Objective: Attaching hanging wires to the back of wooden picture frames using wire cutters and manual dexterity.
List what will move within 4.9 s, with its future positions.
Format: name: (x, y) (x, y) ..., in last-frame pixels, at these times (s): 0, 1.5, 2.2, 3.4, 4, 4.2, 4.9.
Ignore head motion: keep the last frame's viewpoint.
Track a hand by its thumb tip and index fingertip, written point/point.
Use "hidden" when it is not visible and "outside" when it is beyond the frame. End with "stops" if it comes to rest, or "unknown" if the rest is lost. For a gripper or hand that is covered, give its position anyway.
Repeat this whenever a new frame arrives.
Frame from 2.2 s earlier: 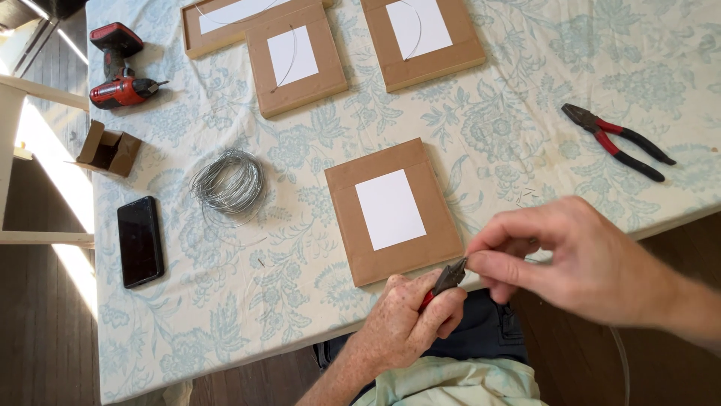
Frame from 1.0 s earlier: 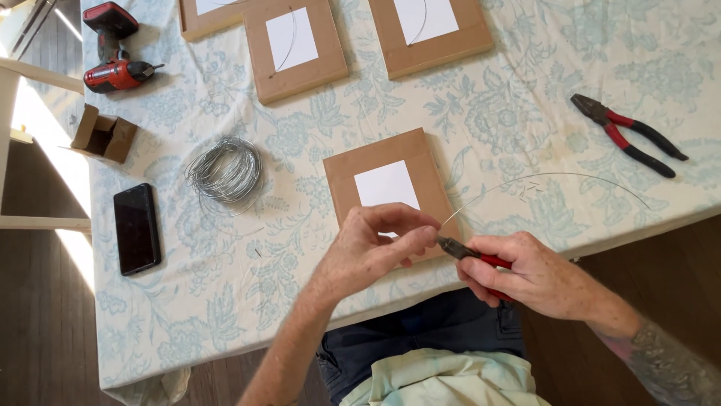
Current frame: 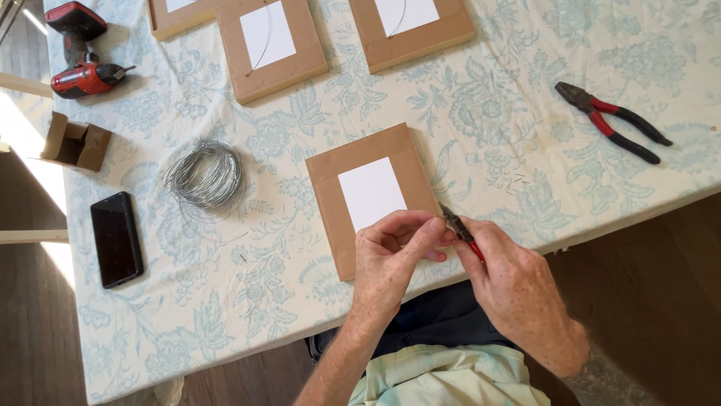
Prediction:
small red-handled wire cutters: (470, 241) (466, 239) (488, 244) (512, 223) (540, 217) (574, 205) (638, 159)
cut length of thin silver wire: (442, 231) (418, 229) (406, 198) (413, 179) (447, 148) (465, 132) (500, 116)
left hand: (439, 225)/(442, 223) (440, 236)/(433, 216) (450, 248)/(439, 228) (456, 220)/(465, 219) (461, 213)/(459, 219) (483, 193)/(475, 201) (512, 173)/(503, 180)
right hand: (454, 249)/(457, 219) (450, 252)/(461, 241) (438, 248)/(462, 268) (461, 243)/(446, 242) (462, 239)/(468, 230) (470, 220)/(483, 204) (507, 200)/(514, 192)

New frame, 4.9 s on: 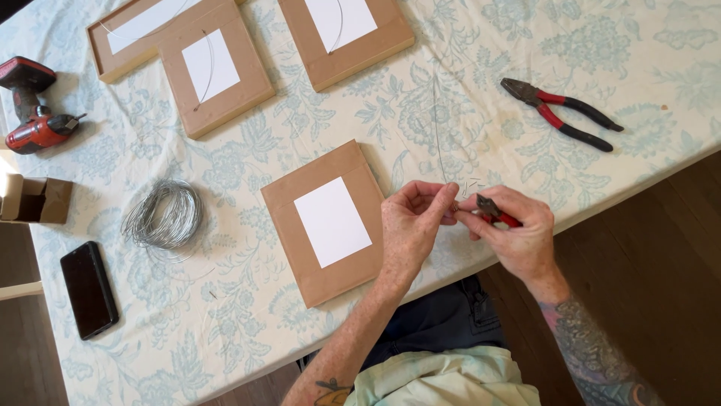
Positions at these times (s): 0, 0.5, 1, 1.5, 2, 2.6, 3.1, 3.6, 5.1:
small red-handled wire cutters: (498, 214) (503, 178) (515, 154) (504, 203) stops
large red and black pliers: (557, 111) (557, 111) (557, 111) (545, 102) (542, 159) (563, 177) (512, 217) (492, 213) (492, 234)
cut length of thin silver wire: (437, 130) (443, 122) (411, 118) (521, 129) (485, 193) (581, 179) (580, 232) (626, 323) (649, 316)
left hand: (457, 185)/(452, 192) (457, 178)/(450, 184) (427, 180)/(426, 191) (450, 207)/(443, 213) (472, 223)/(467, 218) (432, 243)/(428, 248) (423, 227)/(423, 227) (460, 271)/(468, 274) (480, 312)/(484, 307)
right hand: (455, 214)/(460, 206) (471, 195)/(472, 196) (509, 158)/(513, 138) (543, 121)/(564, 100) (477, 195)/(492, 171) (488, 192)/(508, 175) (495, 226)/(469, 216) (466, 191)/(471, 178) (433, 193)/(464, 194)

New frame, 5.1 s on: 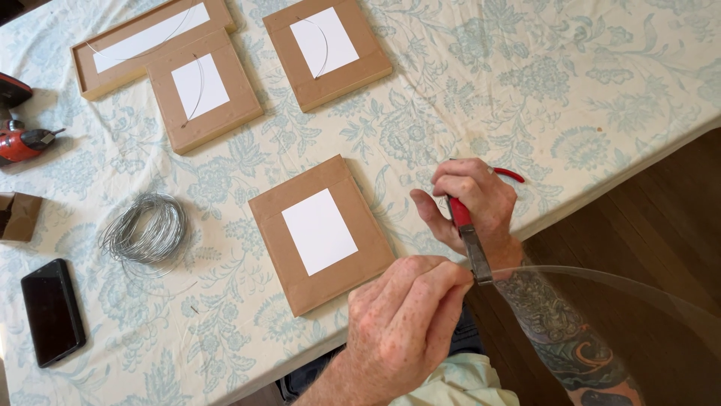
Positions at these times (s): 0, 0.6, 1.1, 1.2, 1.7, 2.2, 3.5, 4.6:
large red and black pliers: (464, 223) (464, 228) (461, 234) (461, 233) (456, 241) (441, 234) (424, 239) (436, 253)
cut length of thin silver wire: (591, 274) (604, 293) (601, 282) (600, 273) (578, 285) (593, 246) (506, 265) (527, 278)
left hand: (458, 277)/(462, 275) (462, 282)/(461, 284) (451, 290)/(460, 287) (447, 291)/(459, 288) (451, 301)/(456, 297) (440, 276)/(444, 276) (421, 274)/(433, 283) (418, 287)/(437, 302)
right hand: (413, 191)/(439, 191) (424, 198)/(437, 194) (413, 198)/(434, 207) (414, 198)/(435, 210) (411, 211)/(422, 210) (398, 216)/(407, 207) (412, 243)/(397, 220) (414, 230)/(400, 233)

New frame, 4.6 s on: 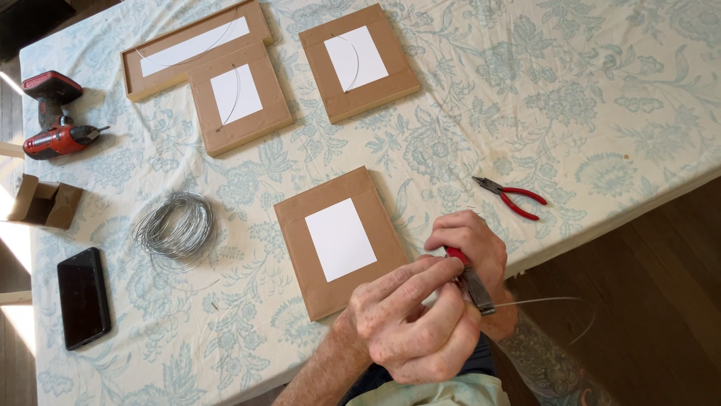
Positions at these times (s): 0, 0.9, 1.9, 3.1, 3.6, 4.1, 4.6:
large red and black pliers: (463, 268) (481, 249) (466, 230) hidden hidden hidden hidden
cut length of thin silver wire: (558, 299) (542, 297) (499, 253) (321, 282) (351, 257) stops
left hand: (452, 299)/(468, 315) (472, 308)/(470, 314) (446, 275)/(451, 281) (278, 299)/(283, 297) (301, 326)/(284, 307) (304, 322)/(289, 304) (304, 320)/(292, 299)
right hand: (442, 244)/(428, 247) (446, 226)/(460, 222) (442, 230)/(448, 205) (334, 279)/(327, 282) (317, 289)/(319, 289) stops

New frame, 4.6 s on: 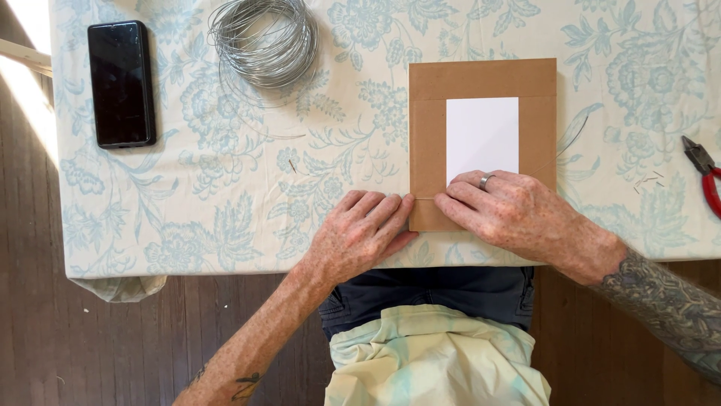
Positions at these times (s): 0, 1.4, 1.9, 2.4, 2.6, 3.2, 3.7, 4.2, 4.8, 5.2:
cut length of thin silver wire: (524, 184) (529, 199) stops
right hand: (455, 199)/(450, 201) (562, 200)/(557, 199) (563, 189)/(564, 199) (566, 194)/(571, 203) (567, 193)/(572, 204) (570, 193)/(574, 205) (573, 195)/(576, 207) (573, 193)/(578, 205) (571, 195)/(581, 206) (569, 193)/(573, 205)

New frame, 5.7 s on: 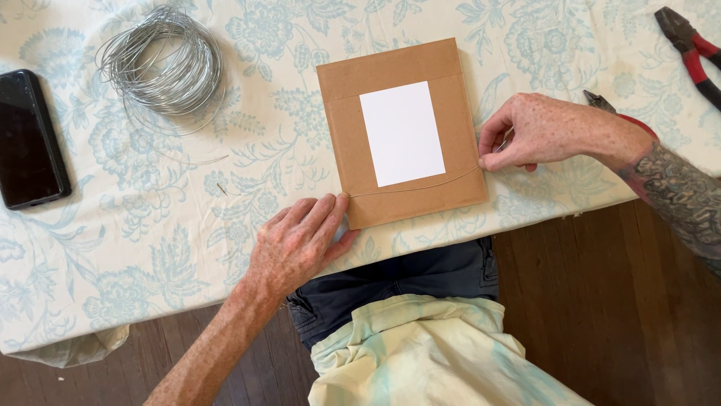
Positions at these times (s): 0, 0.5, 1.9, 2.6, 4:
small red-handled wire cutters: (614, 113) (614, 113) (614, 113) (606, 179) (553, 219)
cut length of thin silver wire: (449, 180) (449, 181) (589, 79) (651, 93) (646, 156)
left hand: (355, 224)/(341, 198) (355, 224)/(342, 198) (562, 169)/(563, 139) (566, 177)/(590, 147) (573, 240)/(579, 193)
right hand: (488, 163)/(493, 175) (489, 162)/(495, 174) (600, 171)/(614, 134) (587, 181)/(560, 171) (532, 228)/(528, 204)

